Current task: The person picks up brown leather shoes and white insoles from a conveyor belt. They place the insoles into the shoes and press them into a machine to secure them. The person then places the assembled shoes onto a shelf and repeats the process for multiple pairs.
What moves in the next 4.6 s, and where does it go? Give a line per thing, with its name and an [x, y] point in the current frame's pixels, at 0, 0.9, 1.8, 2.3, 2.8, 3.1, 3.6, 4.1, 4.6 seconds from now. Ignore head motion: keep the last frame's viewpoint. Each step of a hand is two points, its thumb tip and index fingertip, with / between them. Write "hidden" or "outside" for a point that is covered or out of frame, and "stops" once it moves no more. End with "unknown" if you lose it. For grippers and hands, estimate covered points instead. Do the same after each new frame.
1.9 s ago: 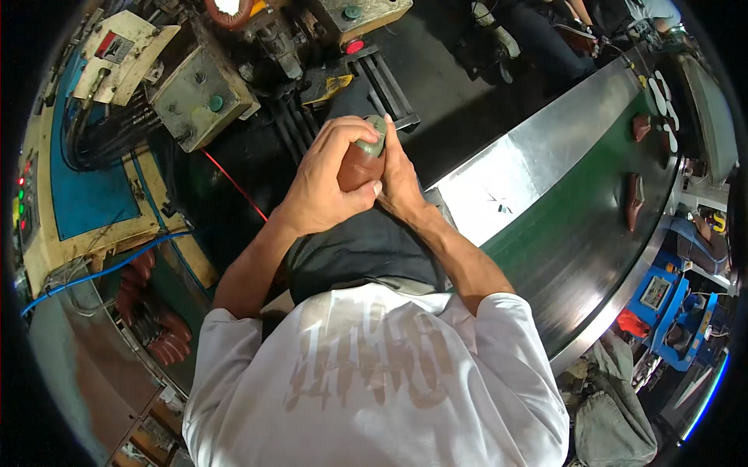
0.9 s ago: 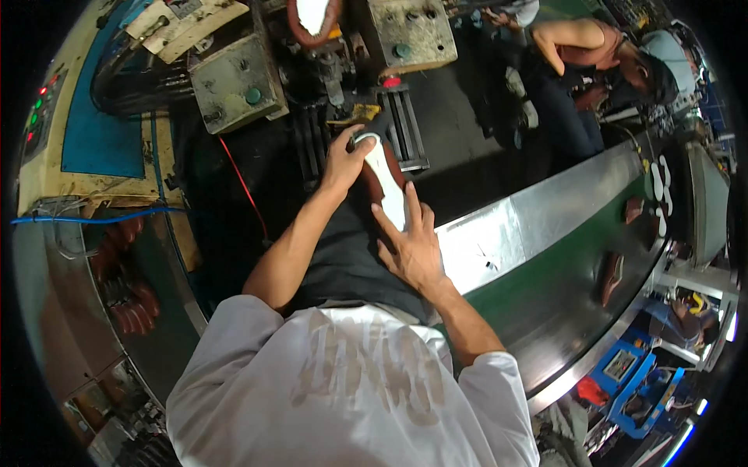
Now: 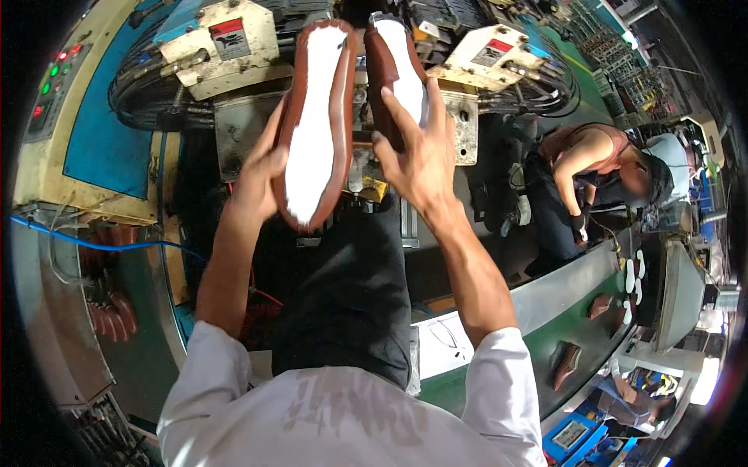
brown leather shoe with white insole: [397, 79] [370, 59] [373, 3] [366, 18] stops
brown leather shoe with white insole: [316, 123] [272, 253] [259, 239] [136, 281] [129, 292] stops
left hand: [290, 143]/[304, 98] [263, 279]/[257, 229] [271, 263]/[254, 222] [163, 302]/[142, 284] [154, 296]/[148, 281] [252, 246]/[258, 236] [414, 322]/[420, 319] [408, 318]/[416, 318] [402, 311]/[406, 307]
right hand: [384, 140]/[388, 93] [352, 105]/[360, 67] [353, 36]/outside [410, 240]/[410, 230] [403, 261]/[403, 248] [394, 274]/[394, 260] [442, 399]/[453, 398] [442, 394]/[454, 395] [404, 276]/[407, 262]

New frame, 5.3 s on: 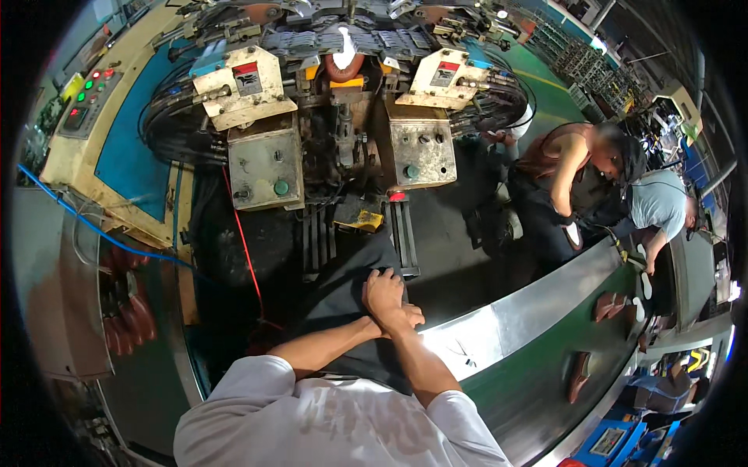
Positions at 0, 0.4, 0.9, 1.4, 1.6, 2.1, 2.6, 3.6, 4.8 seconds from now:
brown leather shoe with white insole: [345, 56] [345, 56] [345, 56] [336, 115] [323, 177] [180, 347] [161, 392] [151, 294] [147, 302]
left hand: [412, 333]/[417, 327] [392, 346]/[399, 341] [318, 111]/[319, 113] [330, 111]/[335, 96] [316, 196]/[309, 157] [191, 337]/[165, 322] [192, 397]/[167, 377] [171, 301]/[159, 284] [220, 294]/[220, 289]
right hand: [367, 281]/[380, 277] [377, 283]/[386, 274] [374, 287]/[383, 275] [374, 285]/[385, 272] [385, 284]/[391, 270] [381, 277]/[386, 264] [383, 279]/[388, 263] [390, 284]/[396, 271] [390, 282]/[395, 271]

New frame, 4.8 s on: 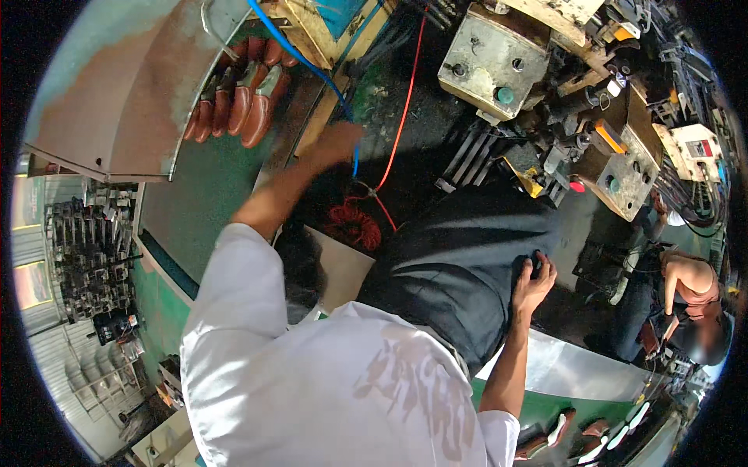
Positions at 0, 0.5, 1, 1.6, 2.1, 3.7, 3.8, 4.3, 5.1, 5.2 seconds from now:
left hand: [356, 147]/[358, 141] [519, 338]/[520, 334] [512, 323]/[513, 322] [510, 319]/[515, 318] stops
right hand: [530, 261]/[539, 255] [537, 366]/[549, 367] [410, 402]/[412, 407] [406, 395]/[406, 406] [414, 389]/[408, 392] [429, 384]/[420, 378] [430, 386]/[421, 379] [428, 389]/[423, 383] stops

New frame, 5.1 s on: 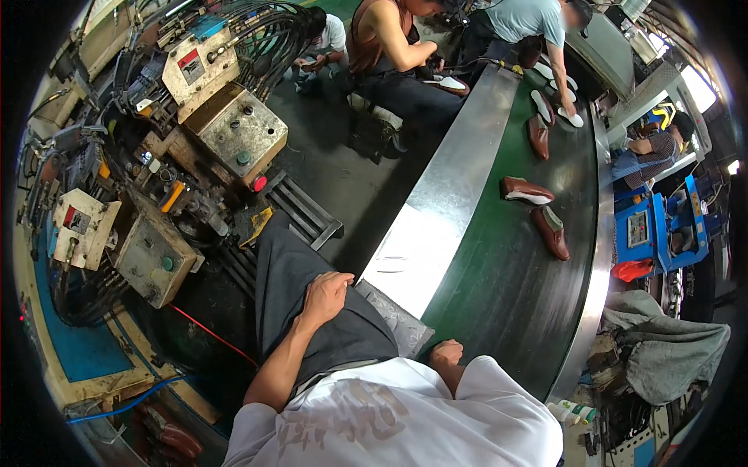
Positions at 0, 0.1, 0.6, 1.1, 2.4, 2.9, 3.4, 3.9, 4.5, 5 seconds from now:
right hand: [458, 345]/[451, 347] [458, 346]/[450, 347] [456, 349]/[448, 350] [451, 352]/[446, 354] [449, 351]/[446, 357] [447, 354]/[444, 361] [435, 357]/[439, 362] [452, 320]/[451, 327] [453, 325]/[448, 333] [478, 302]/[485, 307]

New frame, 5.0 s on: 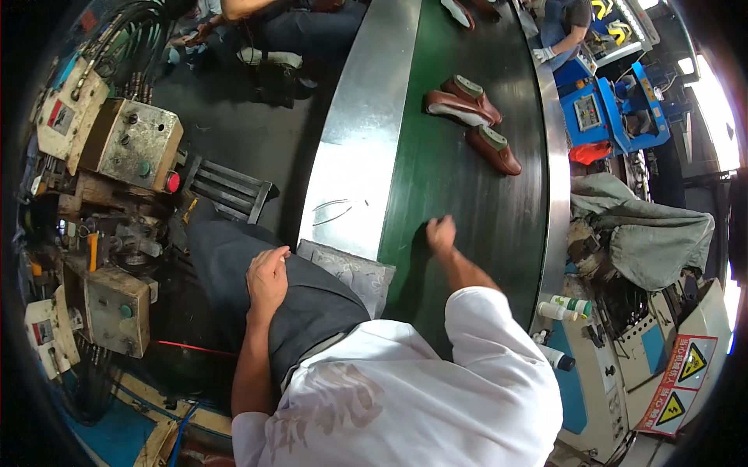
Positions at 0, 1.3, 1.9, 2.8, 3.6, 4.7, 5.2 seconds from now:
brown leather shoe with white insole: [494, 151] [408, 208] [188, 351] [151, 358] [168, 343] [43, 275] [51, 259]
left hand: [280, 259]/[286, 249] [285, 236]/[287, 223] [181, 263]/[180, 257] [194, 371]/[135, 302] [237, 314]/[191, 279] [75, 380]/[70, 384] [83, 376]/[76, 376]
right hand: [431, 219]/[440, 222] [434, 195]/[424, 198] [222, 274]/[217, 246] [241, 305]/[213, 237] [241, 293]/[219, 240] [90, 263]/[62, 254] [97, 272]/[67, 256]

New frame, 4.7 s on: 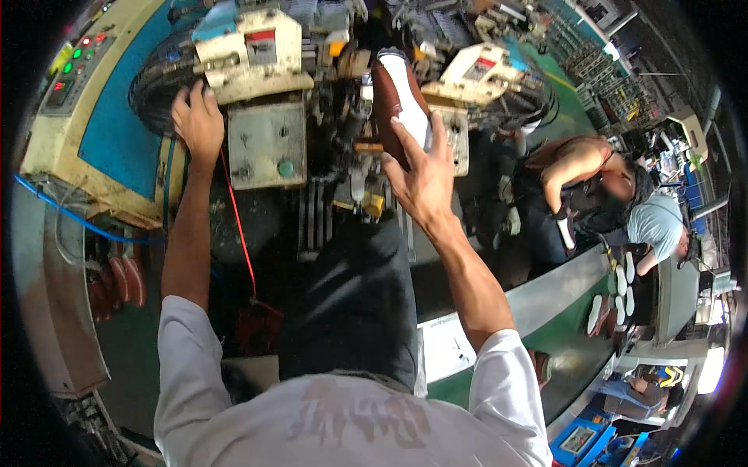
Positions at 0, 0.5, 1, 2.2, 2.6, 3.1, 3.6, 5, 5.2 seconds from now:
brown leather shoe with white insole: [403, 107] [377, 94] [375, 93] [374, 36] [373, 40] [373, 40] [373, 40] hidden hidden
brown leather shoe with white insole: [534, 374] [534, 374] [534, 374] [534, 374] [534, 374] [534, 374] [526, 376] [395, 309] [399, 311]
left hand: [208, 93]/[200, 83] [210, 105]/[208, 93] [207, 102]/[205, 91] [204, 102]/[204, 92] [191, 95]/[191, 89] [204, 76]/[195, 69] [233, 208]/[237, 189] [400, 264]/[407, 248] [396, 270]/[412, 248]
right hand: [392, 160]/[398, 121] [353, 146]/[364, 103] [354, 145]/[362, 104] [351, 70]/[361, 35] [447, 348]/[460, 337] [461, 420]/[477, 421] [502, 382]/[520, 371] [412, 280]/[417, 250] [436, 279]/[418, 255]

